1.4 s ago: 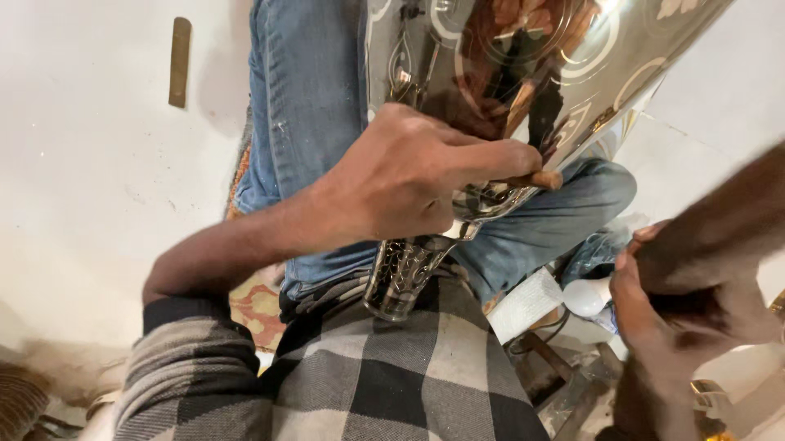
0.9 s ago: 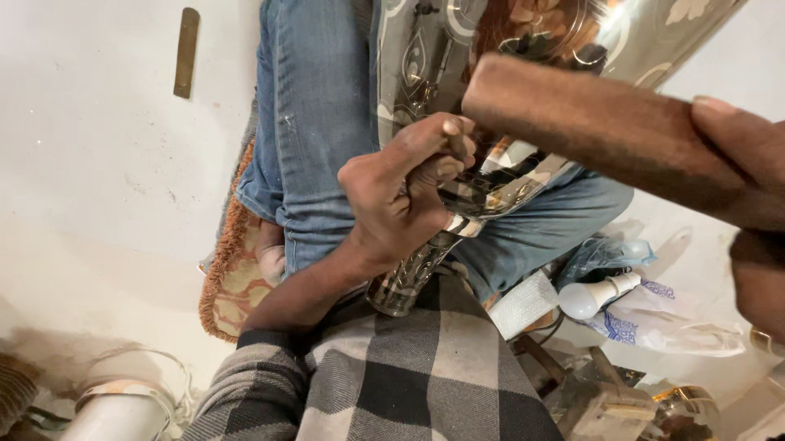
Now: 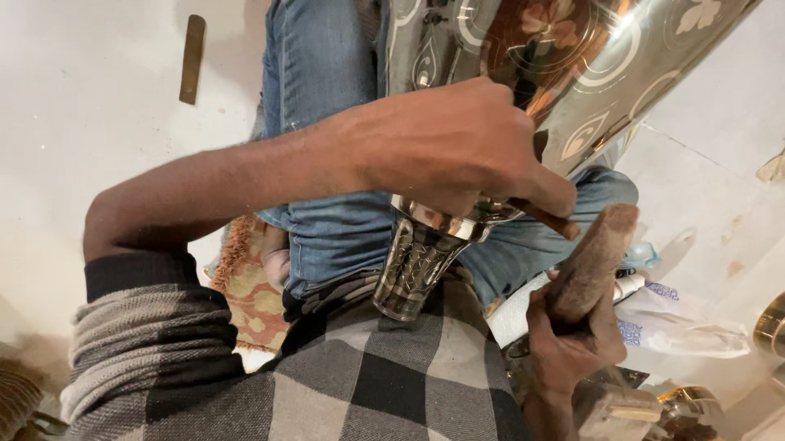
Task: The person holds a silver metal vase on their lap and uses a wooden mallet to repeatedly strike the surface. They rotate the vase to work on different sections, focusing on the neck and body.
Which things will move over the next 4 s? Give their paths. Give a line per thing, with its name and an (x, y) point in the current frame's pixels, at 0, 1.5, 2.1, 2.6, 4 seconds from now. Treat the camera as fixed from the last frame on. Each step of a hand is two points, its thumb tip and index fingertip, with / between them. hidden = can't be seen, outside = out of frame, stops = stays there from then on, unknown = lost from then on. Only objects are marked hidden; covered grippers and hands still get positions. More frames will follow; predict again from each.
engraved silver metal vase: (521, 80) (518, 134) (523, 76) (526, 69) (509, 123)
wooden mallet stick: (591, 267) (613, 125) (693, 209) (656, 316) (591, 93)
small metal chisel: (543, 217) (475, 137) (515, 173) (529, 215) (434, 127)
left hand: (508, 174)/(546, 196) (432, 165)/(472, 115) (449, 152)/(528, 152) (495, 184)/(541, 207) (427, 136)/(436, 104)
right hand: (541, 294)/(579, 274) (721, 221)/(701, 125) (634, 258)/(672, 207) (569, 283)/(611, 279) (704, 150)/(647, 19)

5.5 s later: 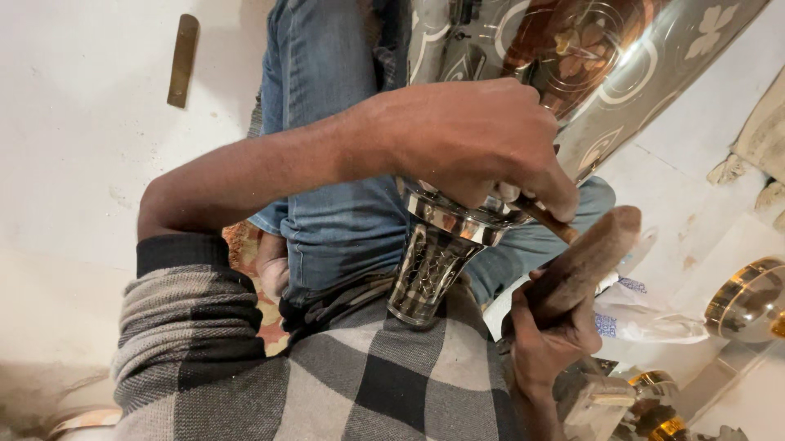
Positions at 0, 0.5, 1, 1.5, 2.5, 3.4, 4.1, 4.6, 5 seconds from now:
engraved silver metal vase: (546, 86) (543, 88) (541, 91) (537, 94) (542, 85) (528, 117) (546, 134) (549, 116) (552, 133)
wooden mallet stick: (581, 267) (576, 276) (682, 265) (661, 133) (695, 179) (605, 58) (615, 171) (633, 197) (645, 192)
small metal chisel: (545, 218) (538, 219) (533, 189) (498, 147) (519, 166) (424, 109) (537, 189) (549, 186) (558, 184)
left hand: (510, 180)/(557, 207) (499, 180)/(544, 203) (472, 168)/(542, 171) (445, 154)/(497, 127) (462, 146)/(542, 144) (434, 128)/(428, 88) (521, 183)/(541, 163) (499, 190)/(518, 176) (516, 201)/(577, 163)
right hand: (519, 291)/(545, 276) (555, 290)/(597, 283) (610, 282)/(664, 254) (673, 240)/(671, 132) (657, 226)/(699, 181) (696, 132)/outside (646, 248)/(685, 181) (706, 256)/(715, 194) (680, 269)/(718, 205)

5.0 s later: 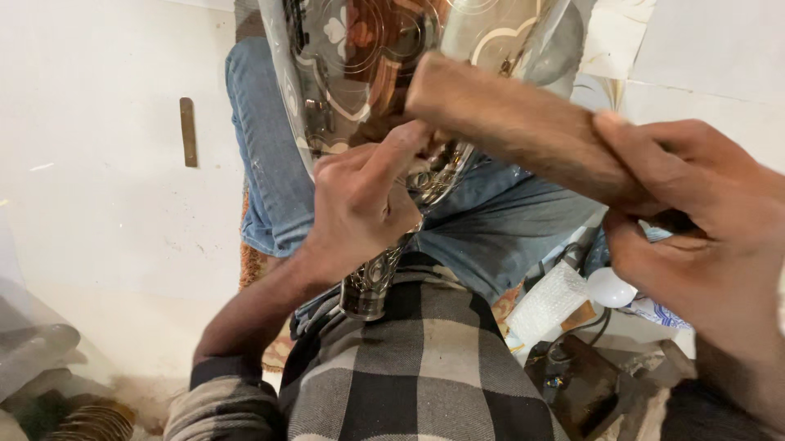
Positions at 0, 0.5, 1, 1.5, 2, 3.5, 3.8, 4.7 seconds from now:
engraved silver metal vase: (399, 98) (408, 85) (401, 90) (402, 45) (402, 91) (396, 89) (398, 60) (392, 53)
wooden mallet stick: (534, 132) (529, 201) (612, 148) (447, 120) (444, 164) (572, 128) (498, 119) (438, 121)
small metal chisel: (429, 147) (477, 166) (454, 148) hidden hidden (433, 145) (386, 153) (361, 163)
left hand: (403, 175)/(425, 121) (405, 153)/(475, 144) (394, 159)/(449, 131) (378, 165)/(376, 145) (373, 179)/(360, 192) (386, 177)/(419, 125) (373, 174)/(373, 124) (365, 161)/(343, 145)
right hand: (620, 215)/(607, 124) (523, 253)/(552, 206) (591, 233)/(607, 162) (608, 199)/(547, 98) (595, 232)/(509, 132) (593, 199)/(602, 124) (631, 197)/(568, 76) (592, 177)/(498, 79)

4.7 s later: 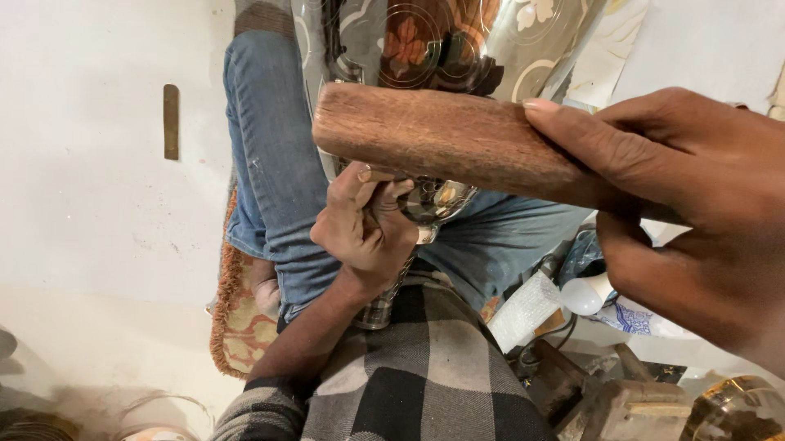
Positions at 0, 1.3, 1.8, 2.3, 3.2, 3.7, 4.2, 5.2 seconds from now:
engraved silver metal vase: (429, 74) (434, 90) (430, 93) (412, 114) (420, 53) (419, 79) (428, 83) (430, 79)
wooden mallet stick: (478, 145) (554, 232) (564, 204) (550, 107) (466, 118) (481, 139) (536, 180) (638, 145)
small metal chisel: (388, 176) (484, 192) (480, 178) (407, 163) (381, 175) (422, 167) (462, 160) (452, 153)
left hand: (389, 174)/(374, 159) (435, 169)/(495, 180) (416, 175)/(471, 162) (387, 180)/(400, 141) (377, 170)/(365, 155) (385, 165)/(388, 144) (403, 160)/(469, 141) (402, 171)/(449, 133)
right hand: (616, 207)/(546, 114) (512, 271)/(538, 250) (569, 260)/(589, 222) (618, 221)/(594, 95) (613, 188)/(535, 92) (609, 206)/(512, 91) (520, 237)/(552, 178) (612, 239)/(641, 163)

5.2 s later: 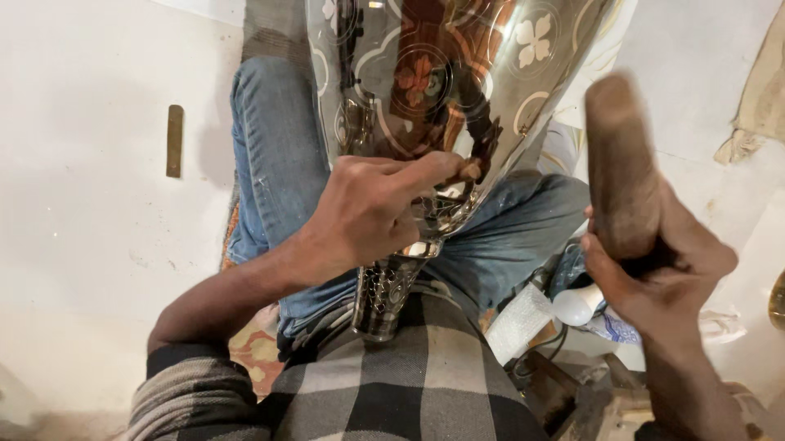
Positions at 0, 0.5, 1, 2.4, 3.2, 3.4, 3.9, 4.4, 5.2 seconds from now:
engraved silver metal vase: (439, 110) (444, 72) (432, 108) (443, 90) (423, 126) (429, 137) (429, 79) (428, 63) (444, 89)
wooden mallet stick: (621, 169) (488, 131) (476, 170) (622, 219) (506, 82) (467, 96) (444, 133) (428, 119) (580, 184)
small metal chisel: (459, 175) (406, 171) hidden (467, 187) (399, 174) (395, 174) (398, 182) (385, 174) (466, 171)
left hand: (411, 191)/(457, 158) (390, 186)/(399, 159) (386, 191)/(383, 167) (409, 179)/(472, 171) (386, 182)/(389, 148) (382, 185)/(389, 154) (393, 187)/(384, 166) (386, 176)/(366, 153) (425, 173)/(466, 152)
right hand: (601, 252)/(624, 185) (615, 205)/(544, 102) (604, 208)/(513, 117) (565, 258)/(586, 239) (610, 178)/(537, 71) (603, 172)/(519, 53) (593, 181)/(486, 105) (580, 168)/(479, 86) (593, 226)/(617, 174)

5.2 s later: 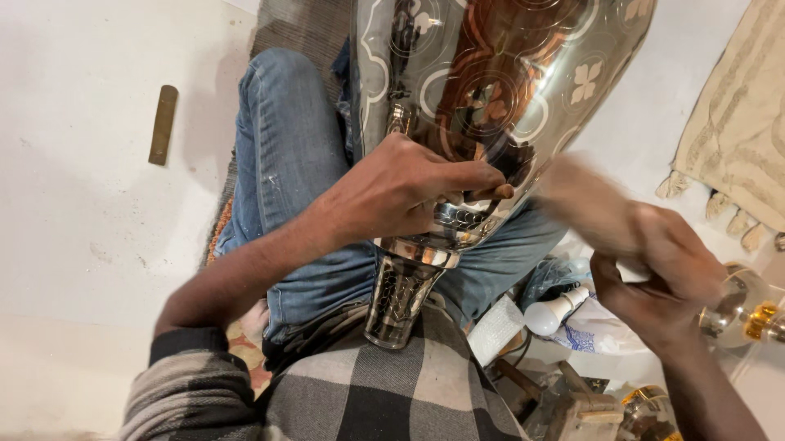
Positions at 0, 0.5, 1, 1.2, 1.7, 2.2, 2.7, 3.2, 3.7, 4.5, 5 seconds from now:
engraved silver metal vase: (478, 116) (466, 140) (470, 108) (456, 155) (465, 137) (472, 117) (462, 144) (473, 104) (474, 116) stops
wooden mallet stick: (595, 214) (562, 113) (528, 160) (509, 119) (572, 133) (604, 134) (471, 107) (556, 163) (529, 301) (551, 280) (564, 240)
small metal chisel: (489, 192) (437, 175) (426, 191) (420, 185) (451, 166) (449, 171) (417, 175) (473, 178) (477, 241) (472, 222) (386, 127)
left hand: (448, 190)/(494, 176) (421, 190)/(432, 158) (414, 193)/(417, 166) (409, 187)/(408, 161) (428, 172)/(455, 149) (422, 173)/(451, 158) (407, 180)/(409, 156) (433, 173)/(479, 163) (452, 205)/(474, 225) (419, 199)/(483, 208) (391, 119)/(394, 97)
right hand: (599, 250)/(633, 210) (651, 201)/(618, 97) (650, 199)/(560, 115) (634, 198)/(556, 92) (658, 213)/(611, 109) (651, 230)/(638, 132) (605, 160)/(513, 74) (546, 234)/(575, 172) (521, 305)/(527, 304) (543, 298)/(562, 289) (514, 277)/(547, 251)

